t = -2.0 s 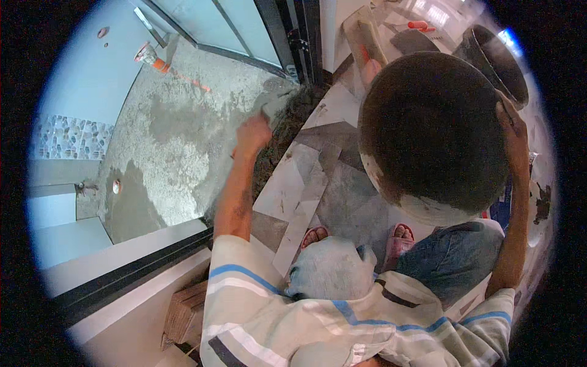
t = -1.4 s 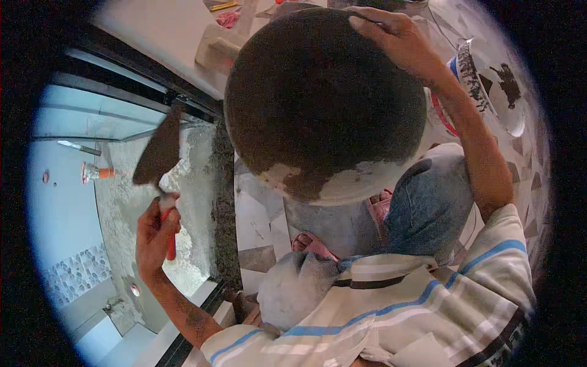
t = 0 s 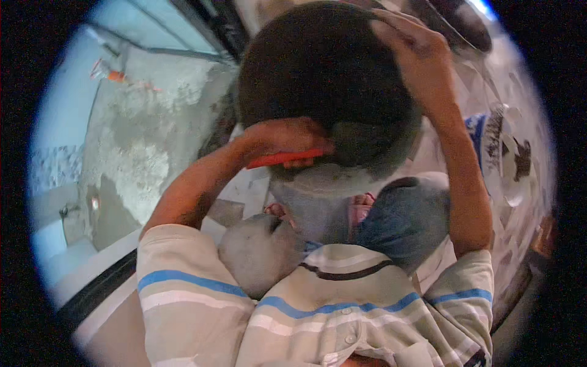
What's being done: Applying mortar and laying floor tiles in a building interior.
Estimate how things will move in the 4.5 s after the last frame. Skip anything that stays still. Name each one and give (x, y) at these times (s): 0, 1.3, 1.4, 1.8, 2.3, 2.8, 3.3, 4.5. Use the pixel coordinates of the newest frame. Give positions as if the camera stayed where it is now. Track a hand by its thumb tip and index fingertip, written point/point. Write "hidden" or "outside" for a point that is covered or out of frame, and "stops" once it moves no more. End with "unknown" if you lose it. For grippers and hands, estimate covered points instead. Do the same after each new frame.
orange-handled trowel: (328, 149) (213, 169) (222, 169) (228, 156) (253, 122) (250, 124) (227, 117) (230, 114)
round mortar pan: (328, 96) (374, 93) (383, 94) (386, 92) (378, 91) stops
left hand: (338, 146)/(317, 162) (212, 166)/(219, 172) (216, 166)/(225, 174) (222, 155)/(233, 158) (248, 120)/(258, 124) (249, 119)/(258, 131) (231, 119)/(223, 122) (233, 123)/(228, 119)
right hand: (385, 30)/(380, 17) (440, 43)/(436, 31) (445, 45)/(443, 35) (450, 45)/(449, 36) (445, 40)/(444, 33) (447, 48)/(447, 40) stops

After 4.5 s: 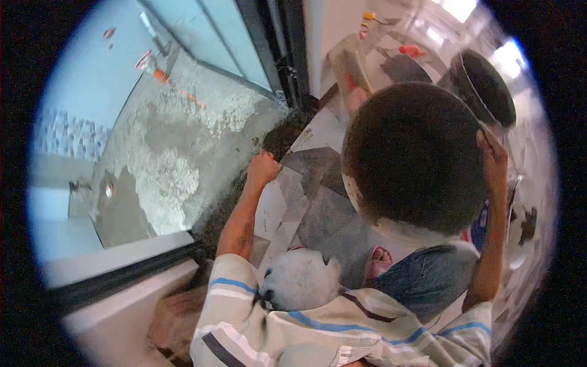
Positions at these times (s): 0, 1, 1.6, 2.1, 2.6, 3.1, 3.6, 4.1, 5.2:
orange-handled trowel: (271, 153) (279, 155) (310, 149) (297, 157) (303, 145) (287, 179) (280, 184) (259, 205) (236, 237)
left hand: (273, 162)/(268, 157) (292, 162)/(279, 159) (318, 159)/(302, 155) (306, 169)/(288, 164) (308, 154)/(291, 148) (293, 188)/(276, 185) (284, 197)/(273, 193) (263, 215)/(253, 214) (242, 245)/(233, 245)

